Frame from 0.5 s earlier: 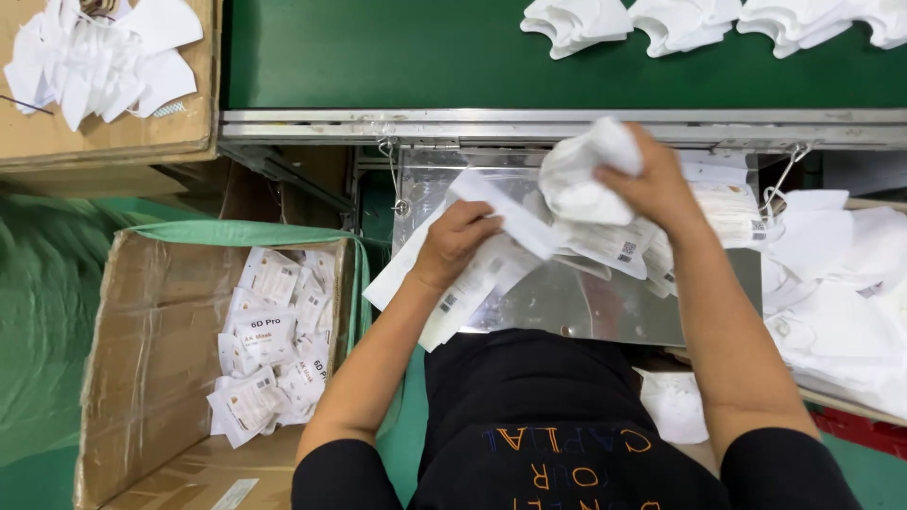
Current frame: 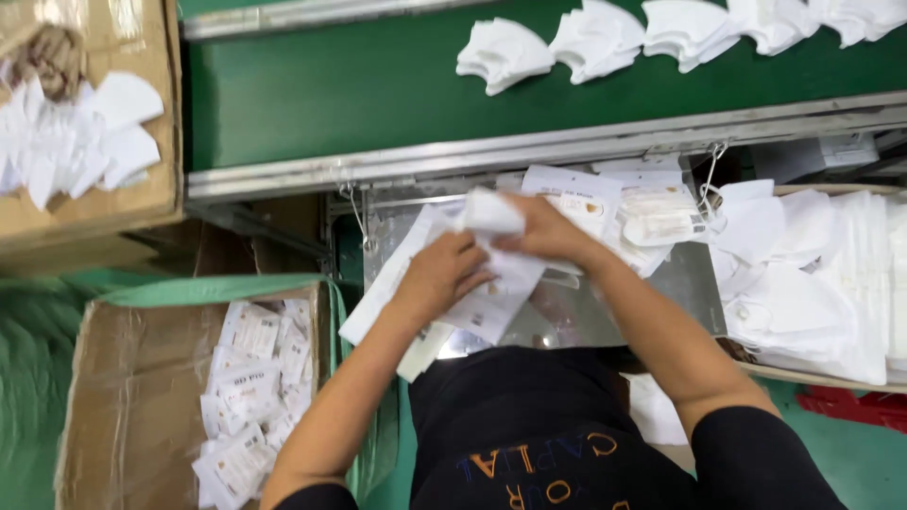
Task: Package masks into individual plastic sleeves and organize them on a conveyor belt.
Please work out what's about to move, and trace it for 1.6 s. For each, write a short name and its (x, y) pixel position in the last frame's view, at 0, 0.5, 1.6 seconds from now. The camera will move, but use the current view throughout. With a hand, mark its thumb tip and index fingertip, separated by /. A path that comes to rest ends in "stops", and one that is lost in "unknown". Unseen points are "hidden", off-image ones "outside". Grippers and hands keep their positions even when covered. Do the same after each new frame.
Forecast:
stack of white masks: (490, 215) (536, 200) (529, 222)
printed white plastic sleeve: (493, 290) (474, 294) (502, 298)
left hand: (476, 267)/(482, 253) (494, 257)/(496, 234) (525, 256)/(509, 215)
right hand: (505, 230)/(499, 191) (543, 211)/(518, 176) (558, 253)/(531, 223)

